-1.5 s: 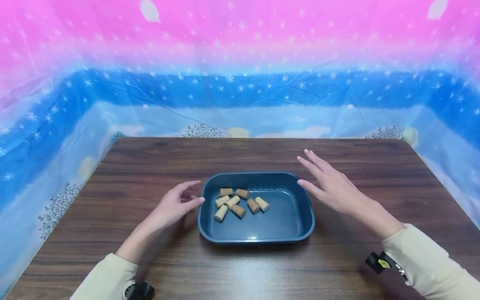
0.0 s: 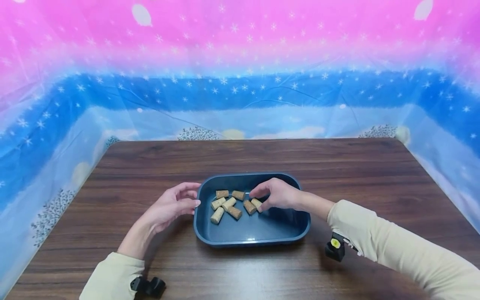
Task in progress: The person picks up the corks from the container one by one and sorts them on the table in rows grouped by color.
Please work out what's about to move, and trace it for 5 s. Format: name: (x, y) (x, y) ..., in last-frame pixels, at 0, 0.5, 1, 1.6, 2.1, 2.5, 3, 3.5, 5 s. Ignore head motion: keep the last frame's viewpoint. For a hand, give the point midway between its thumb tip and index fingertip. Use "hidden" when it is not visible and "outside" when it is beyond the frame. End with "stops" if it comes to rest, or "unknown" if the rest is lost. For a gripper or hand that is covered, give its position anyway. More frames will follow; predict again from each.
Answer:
light beige cork: (257, 204) (257, 204) (258, 204) (257, 193) (263, 183) (270, 176) (283, 168) (298, 158) (307, 177)
right hand: (249, 201) (250, 202) (251, 201) (249, 191) (256, 180) (264, 174) (276, 166) (290, 158) (299, 175)

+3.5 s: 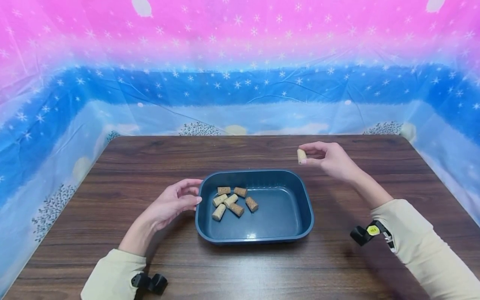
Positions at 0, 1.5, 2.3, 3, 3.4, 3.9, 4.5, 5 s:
light beige cork: (301, 156) (310, 175) stops
right hand: (293, 155) (302, 173) (302, 173) (303, 172) (308, 164) (297, 159) (274, 165) (254, 178)

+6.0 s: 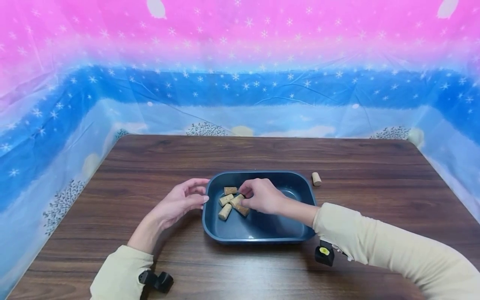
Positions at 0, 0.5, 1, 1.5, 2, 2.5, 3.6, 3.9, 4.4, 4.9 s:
light beige cork: (236, 200) (236, 200) (233, 201) (234, 200) (236, 193) (241, 189) (273, 171) (287, 170) (308, 164) (321, 163)
right hand: (235, 196) (231, 198) (227, 199) (228, 197) (229, 191) (236, 186) (267, 170) (281, 168) (300, 163) (312, 161)

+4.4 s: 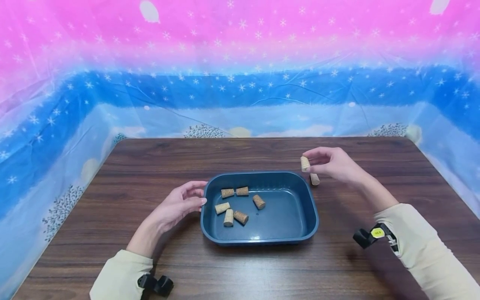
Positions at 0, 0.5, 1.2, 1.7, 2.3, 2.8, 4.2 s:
light beige cork: (305, 163) (318, 162) (330, 170) (329, 177) stops
right hand: (298, 162) (310, 160) (321, 167) (320, 174) (319, 175) (319, 175) (307, 155)

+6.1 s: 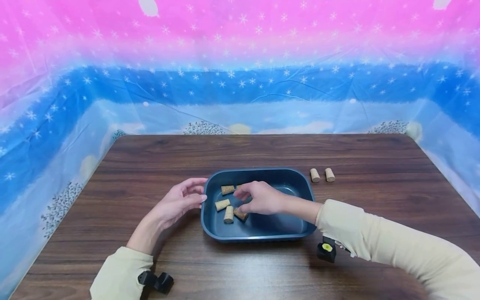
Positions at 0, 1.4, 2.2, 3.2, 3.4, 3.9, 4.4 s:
light beige cork: (229, 214) (229, 211) (231, 203) (248, 185) (253, 184) (268, 181) (286, 177)
right hand: (232, 201) (225, 206) (227, 200) (243, 183) (249, 183) (263, 179) (281, 175)

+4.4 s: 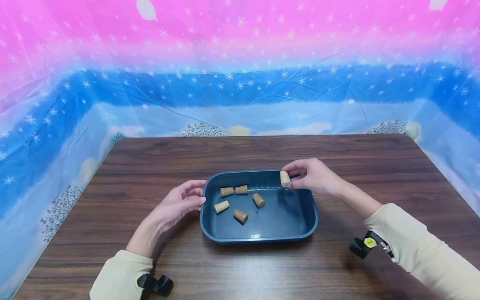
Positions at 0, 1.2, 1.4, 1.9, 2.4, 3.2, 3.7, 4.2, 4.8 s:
light beige cork: (285, 178) (322, 159) (326, 160) (334, 164) (345, 171) (346, 175) stops
right hand: (279, 177) (314, 158) (318, 158) (326, 162) (336, 169) (336, 174) (335, 173) (336, 172) (331, 155)

